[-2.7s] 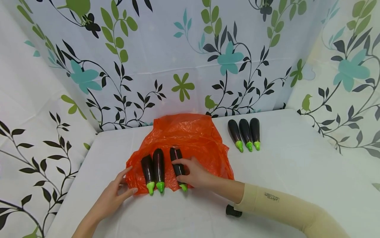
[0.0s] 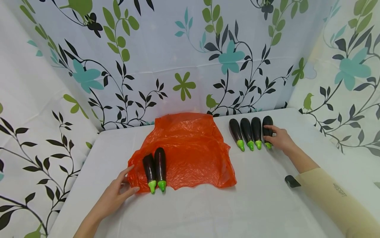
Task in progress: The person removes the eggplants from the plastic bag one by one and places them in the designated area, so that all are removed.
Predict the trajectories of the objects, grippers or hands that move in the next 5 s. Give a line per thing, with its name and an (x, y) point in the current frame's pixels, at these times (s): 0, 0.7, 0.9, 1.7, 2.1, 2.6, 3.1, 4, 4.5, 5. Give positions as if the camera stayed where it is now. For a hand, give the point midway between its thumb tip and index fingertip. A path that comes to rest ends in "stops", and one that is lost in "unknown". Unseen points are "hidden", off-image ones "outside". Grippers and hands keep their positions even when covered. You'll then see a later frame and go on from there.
right hand: (261, 131) (261, 130) (262, 129) (246, 118) (224, 127) (200, 148) (185, 157) (169, 165) (165, 171) (161, 172)

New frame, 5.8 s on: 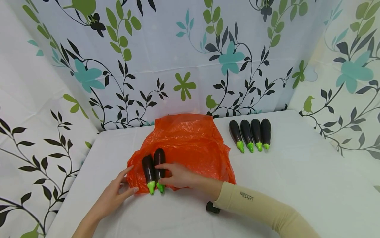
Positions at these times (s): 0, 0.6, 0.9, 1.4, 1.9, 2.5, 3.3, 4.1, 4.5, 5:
dark purple eggplant: (160, 170) (162, 169) (165, 168) (162, 166) (167, 165) (173, 168) (218, 138) (244, 144) (250, 161) (255, 166)
right hand: (154, 175) (155, 176) (157, 174) (158, 174) (162, 173) (172, 179) (220, 151) (243, 151) (248, 166) (252, 170)

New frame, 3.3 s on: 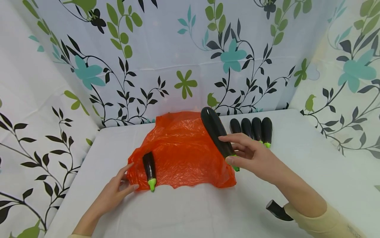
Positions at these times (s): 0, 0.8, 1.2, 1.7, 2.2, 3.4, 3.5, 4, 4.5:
dark purple eggplant: (219, 138) (245, 143) (251, 160) (255, 165) (255, 161) (247, 159) stops
right hand: (220, 149) (244, 150) (248, 165) (252, 168) (250, 168) (261, 131) (259, 129) (241, 130) (210, 139)

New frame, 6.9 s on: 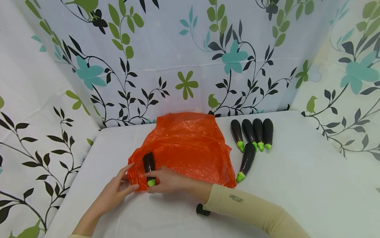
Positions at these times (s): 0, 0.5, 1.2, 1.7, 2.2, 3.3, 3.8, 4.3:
dark purple eggplant: (150, 170) (154, 168) (171, 165) (182, 167) (192, 155) (262, 136) (269, 158) (270, 167)
right hand: (143, 184) (148, 181) (170, 174) (183, 176) (200, 166) (261, 141) (266, 163) (268, 172)

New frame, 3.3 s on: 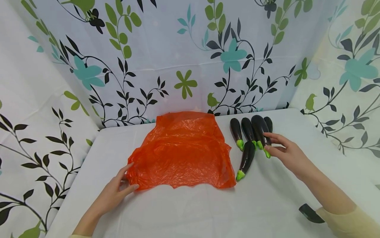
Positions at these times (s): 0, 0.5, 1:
dark purple eggplant: (262, 134) (269, 156) (269, 165)
right hand: (261, 140) (266, 161) (268, 170)

